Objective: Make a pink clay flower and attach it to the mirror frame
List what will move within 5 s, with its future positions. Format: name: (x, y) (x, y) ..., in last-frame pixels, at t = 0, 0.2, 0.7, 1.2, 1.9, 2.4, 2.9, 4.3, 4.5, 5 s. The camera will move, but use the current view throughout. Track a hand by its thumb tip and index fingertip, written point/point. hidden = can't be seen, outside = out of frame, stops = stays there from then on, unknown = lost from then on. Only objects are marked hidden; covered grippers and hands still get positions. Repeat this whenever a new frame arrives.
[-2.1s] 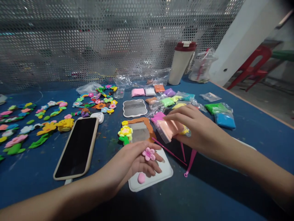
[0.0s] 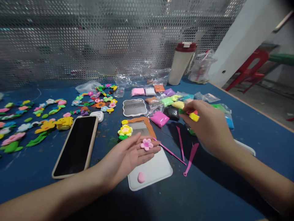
pink clay flower: (147, 144) (147, 144) (147, 144) (147, 147) (148, 153) (148, 154) (147, 154) (147, 149) stops
small piece of green clay: hidden (156, 144) (152, 148) (157, 142) (175, 123) (170, 124) (166, 129) (168, 130) (168, 130) (166, 131)
left hand: (143, 134)/(158, 140) (143, 134)/(158, 138) (144, 135)/(158, 137) (148, 138)/(161, 144) (152, 143)/(159, 152) (152, 144)/(158, 152) (152, 144)/(159, 152) (149, 139)/(160, 142) stops
right hand: (179, 117)/(179, 116) (162, 143)/(161, 144) (157, 151)/(155, 152) (159, 145)/(160, 149) (177, 122)/(178, 125) (175, 126)/(175, 128) (170, 129)/(171, 135) (167, 128)/(173, 131) (169, 127)/(171, 131) (165, 131)/(169, 133)

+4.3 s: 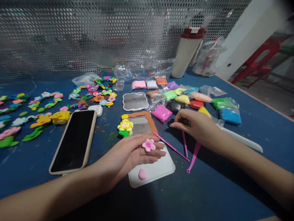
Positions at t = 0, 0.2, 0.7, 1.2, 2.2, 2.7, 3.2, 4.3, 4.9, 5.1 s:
pink clay flower: (149, 145) (149, 145) (149, 145) (149, 146) (153, 148) (153, 149) (152, 149) (153, 149) (159, 150) (159, 150)
left hand: (151, 135)/(163, 138) (152, 136)/(163, 139) (152, 136)/(163, 139) (153, 136)/(164, 140) (150, 134)/(165, 141) (152, 138)/(166, 143) (152, 139)/(165, 143) (152, 138)/(164, 142) (157, 141)/(172, 143) (157, 144)/(172, 142)
right hand: (170, 123)/(177, 126) (172, 122)/(174, 126) (167, 126)/(172, 128) (172, 123)/(168, 127) (167, 139)/(162, 138) (167, 141)/(165, 143) (162, 147)/(158, 146) (157, 153)/(154, 137) (154, 155)/(151, 140) (155, 156)/(152, 141)

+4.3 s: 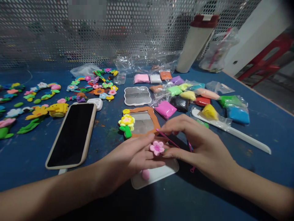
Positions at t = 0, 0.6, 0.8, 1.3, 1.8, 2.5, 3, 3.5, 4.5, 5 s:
pink clay flower: (157, 147) (165, 149) (166, 149) (161, 150) (160, 148) (155, 145) (155, 146) stops
left hand: (157, 135)/(170, 141) (165, 140)/(180, 141) (165, 143)/(179, 141) (160, 133)/(175, 145) (166, 141)/(172, 142) (161, 138)/(172, 141) (160, 136)/(170, 143) (161, 137)/(171, 141) (159, 137)/(170, 142) (160, 138)/(170, 144)
right hand: (163, 152)/(160, 134) (159, 155)/(156, 138) (160, 155)/(157, 139) (158, 154)/(156, 139) (157, 153)/(153, 138) (171, 154)/(156, 153) (173, 149)/(158, 149) (172, 152)/(157, 151) stops

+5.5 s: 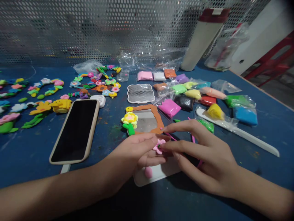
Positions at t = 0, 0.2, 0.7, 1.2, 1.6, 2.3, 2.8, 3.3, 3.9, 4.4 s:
pink clay flower: (159, 146) (159, 146) (160, 146) (161, 146) (161, 148) (158, 150) (156, 146) (155, 138) (156, 138) (154, 136)
thin metal needle: hidden hidden hidden hidden hidden hidden (185, 120) (202, 91) (176, 124) (179, 126)
left hand: (165, 136)/(176, 139) (165, 136)/(176, 140) (165, 136)/(176, 145) (169, 141)/(173, 142) (176, 149)/(175, 149) (162, 135)/(176, 148) (155, 134)/(170, 140) (151, 125)/(167, 130) (152, 125)/(170, 130) (153, 125)/(172, 131)
right hand: (177, 150)/(162, 149) (178, 152)/(163, 151) (176, 150)/(162, 149) (192, 124)/(186, 119) (197, 121)/(195, 122) (190, 128)/(189, 133) (188, 128)/(196, 134) (195, 109)/(194, 111) (194, 117)/(195, 116) (191, 136)/(200, 136)

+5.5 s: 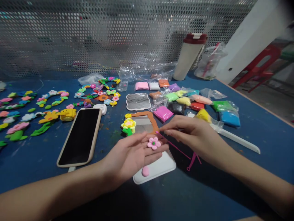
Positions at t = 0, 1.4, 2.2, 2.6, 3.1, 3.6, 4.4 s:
left hand: (148, 133)/(162, 136) (156, 138)/(162, 137) stops
right hand: (166, 131)/(161, 133) (159, 138)/(158, 141) (160, 137)/(157, 141) (159, 138)/(156, 142) (160, 138)/(156, 143) (161, 138)/(157, 143) (162, 140)/(157, 144)

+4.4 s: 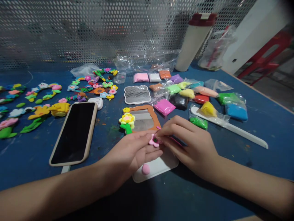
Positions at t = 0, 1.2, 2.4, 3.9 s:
left hand: (158, 136)/(165, 135) (157, 134)/(168, 132) (158, 136)/(169, 134) (153, 130)/(165, 130)
right hand: (164, 137)/(159, 142) (162, 135)/(158, 141) (160, 136)/(156, 143) (179, 120)/(179, 123)

